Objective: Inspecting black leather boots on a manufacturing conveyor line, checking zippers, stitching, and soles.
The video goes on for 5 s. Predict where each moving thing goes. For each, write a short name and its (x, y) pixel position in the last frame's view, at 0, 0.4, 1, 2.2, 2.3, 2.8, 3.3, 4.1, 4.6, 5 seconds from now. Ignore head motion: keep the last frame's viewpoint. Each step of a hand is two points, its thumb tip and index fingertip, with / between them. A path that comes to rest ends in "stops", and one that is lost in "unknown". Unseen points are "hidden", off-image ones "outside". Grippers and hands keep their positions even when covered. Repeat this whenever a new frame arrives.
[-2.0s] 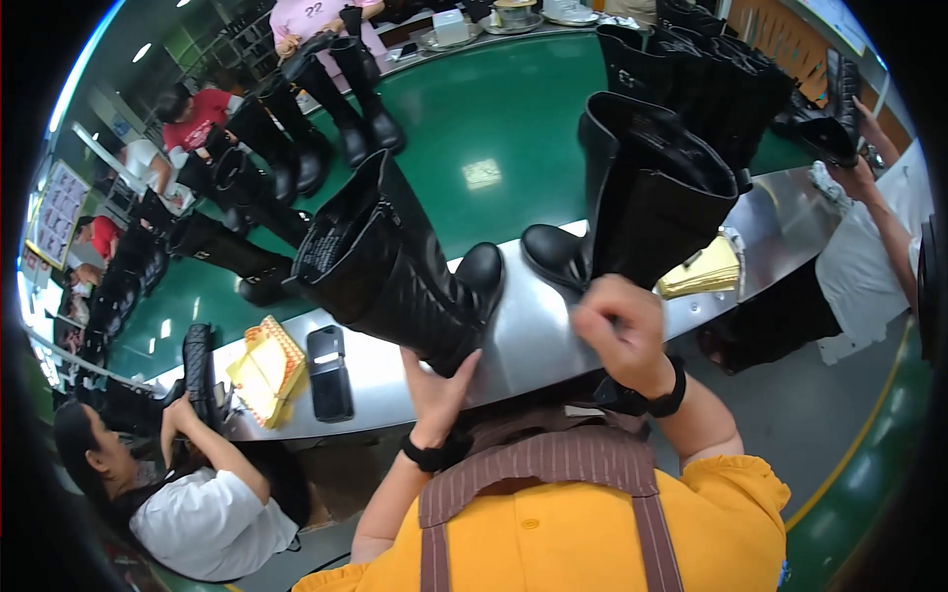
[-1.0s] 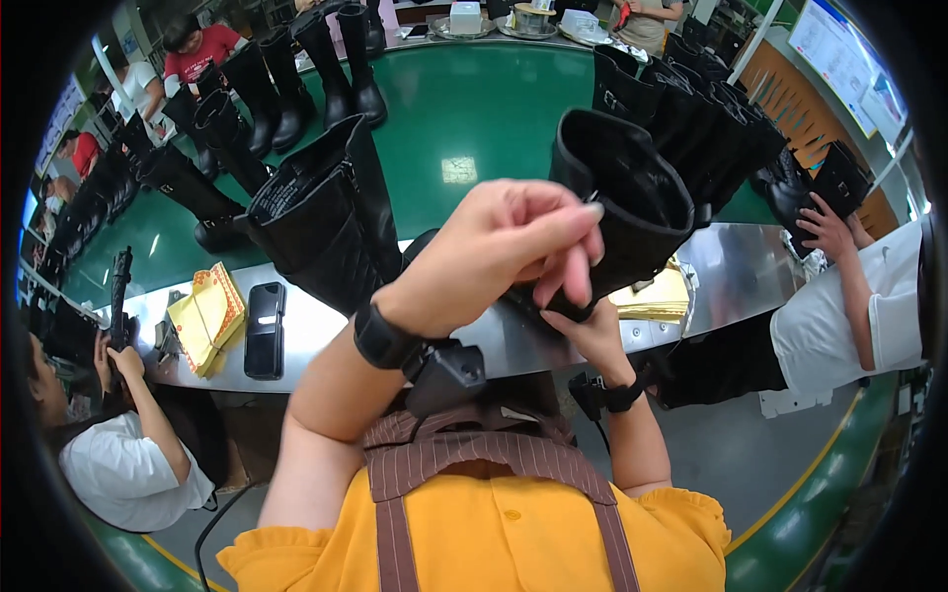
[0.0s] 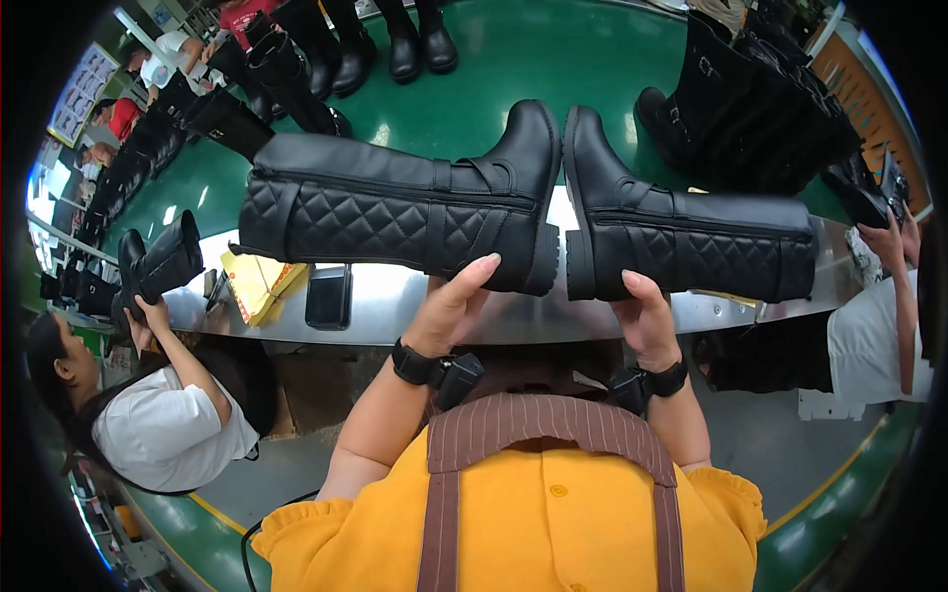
black quilted tall boot: (415, 207) (429, 220) (407, 224) (393, 222) (387, 225) (404, 188) (376, 199) (404, 194) stops
black quilted tall boot: (681, 234) (674, 235) (651, 202) (599, 214) stops
banded stack of yellow sticker sheets: (726, 296) (726, 296) (726, 296) (726, 296) (726, 296) (726, 296) (726, 296) (738, 240) stops
small gray block: (725, 252) (725, 252) (725, 252) (726, 247) (764, 253) hidden hidden hidden hidden hidden
metal thread snips: hidden hidden (746, 231) (746, 231) (746, 231) (741, 222) (770, 257) stops
left hand: (493, 264)/(503, 233) (475, 271)/(518, 251) (476, 234)/(499, 229) (434, 221)/(462, 210) (429, 226)/(454, 215) (448, 268)/(424, 246) (434, 272)/(383, 254) (691, 326)/(717, 279) (681, 342)/(710, 295) (697, 310)/(718, 262)
right hand: (626, 277)/(604, 254) (636, 284)/(600, 260) (620, 235)/(601, 233) (719, 251)/(740, 238) (752, 251)/(770, 245) (741, 232)/(748, 222) (763, 226)/(774, 207) (724, 218)/(726, 195) (725, 227)/(729, 210) (719, 205)/(718, 194)

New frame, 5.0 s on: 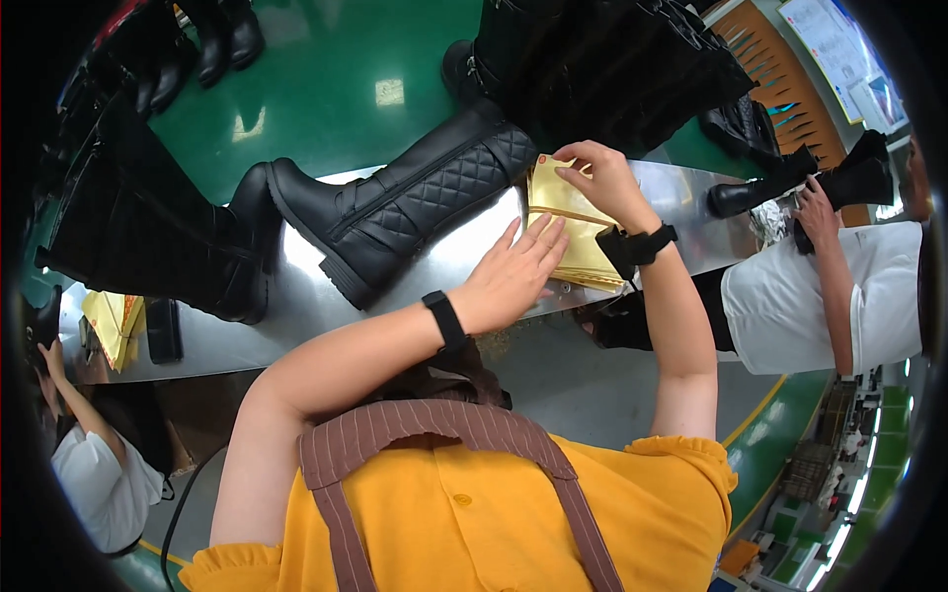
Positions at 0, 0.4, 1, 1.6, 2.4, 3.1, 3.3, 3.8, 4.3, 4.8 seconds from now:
black quilted tall boot: (404, 200) (404, 200) (404, 200) (404, 200) (404, 200) (404, 200) (404, 200) (404, 200) (419, 250) (406, 277)
banded stack of yellow sticker sheets: (575, 222) (575, 216) (581, 220) (573, 225) (570, 225) (553, 223) (519, 220) stops
small round red sticker: hidden hidden hidden (540, 166) (542, 165) (551, 134) (507, 154) (382, 225) (360, 281) (380, 337)
left hand: (543, 291)/(563, 236) (549, 263)/(568, 224) (539, 265)/(561, 245) (543, 270)/(566, 249) (552, 270)/(567, 247) (538, 309)/(554, 281) (411, 333)/(408, 323) (377, 305)/(299, 238) (351, 353)/(300, 262) (352, 370)/(289, 292)
right hand: (565, 169)/(564, 156) (591, 211)/(596, 195) (607, 270)/(620, 264) (547, 169)/(550, 164) (551, 167)/(554, 162) (553, 135)/(553, 130) (436, 252)/(425, 247) (394, 229)/(393, 223) (373, 280)/(368, 275) (386, 334)/(377, 332)

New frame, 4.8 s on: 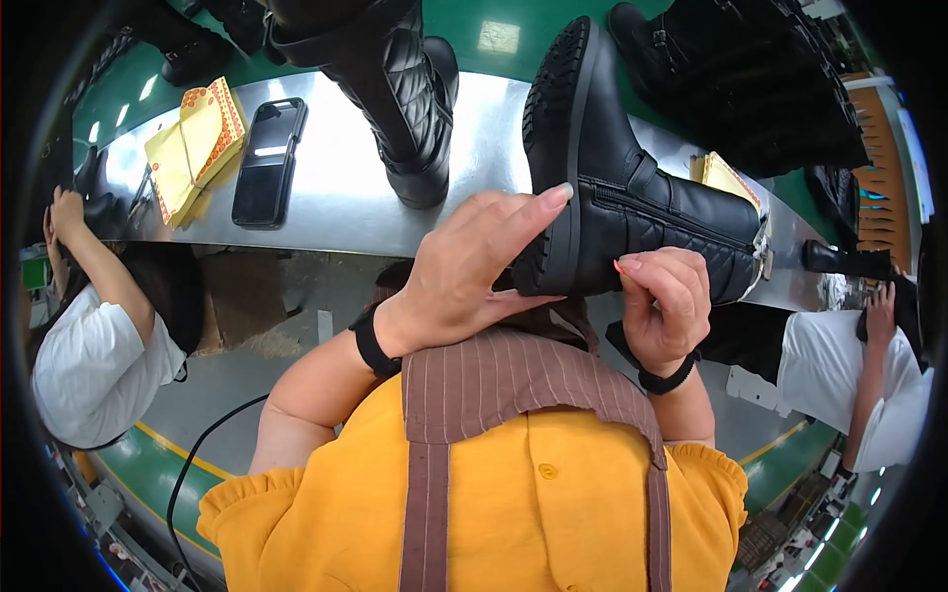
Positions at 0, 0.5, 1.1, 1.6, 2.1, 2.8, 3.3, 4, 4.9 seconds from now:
black quilted tall boot: (385, 81) (385, 81) (385, 81) (385, 81) (350, 52) (371, 68) (364, 69) (396, 59) (384, 35)
black quilted tall boot: (652, 219) (640, 243) (649, 242) (625, 213) (620, 217) (620, 217) (620, 217) (604, 241) (461, 27)
small round red sticker: (618, 266) (610, 281) (597, 264) (568, 246) (572, 243) (534, 200) (492, 158) hidden hidden
left hand: (549, 291)/(565, 185) (546, 306)/(540, 167) (549, 301)/(543, 188) (522, 262)/(533, 197) (410, 110)/(377, 81) (345, 25)/(428, 30) (341, 39)/(443, 48) (437, 164)/(401, 115) (464, 46)/(426, 29)
right hand: (613, 265)/(632, 261) (609, 277)/(626, 275) (604, 272)/(614, 263) (578, 253)/(583, 249) (580, 249)/(586, 247) (591, 225)/(603, 222) (525, 237)/(524, 185) (681, 251)/(701, 229) (616, 184)/(609, 181)

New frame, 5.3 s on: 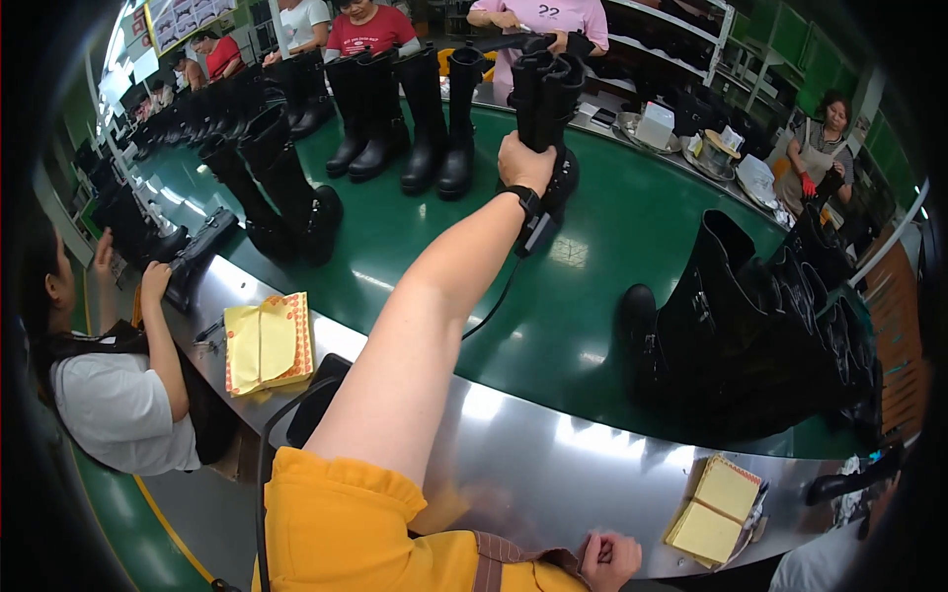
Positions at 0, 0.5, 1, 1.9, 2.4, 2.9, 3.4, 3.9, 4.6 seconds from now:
black quilted tall boot: (529, 118) (503, 132) (489, 137) stops
black quilted tall boot: (558, 126) (543, 141) (531, 144) stops
pair of black buckled boots: (699, 326) (699, 326) (699, 326) (699, 326) (699, 326) (699, 326) (699, 326) (699, 326) (658, 302)
left hand: (550, 153)/(528, 142) (535, 170)/(492, 151) (478, 239)/(464, 232) (462, 172)/(438, 151) (453, 166)/(437, 148) (452, 167)/(437, 152) (452, 185)/(438, 170) (610, 340)/(605, 328) (652, 343)/(640, 311)
right hand: (597, 535)/(601, 541) (597, 536)/(598, 544) (600, 530)/(603, 538) (606, 542)/(607, 553) (611, 548)/(613, 559) (610, 548)/(613, 556) (608, 541)/(611, 546) (602, 531)/(605, 538) (590, 529)/(634, 510)

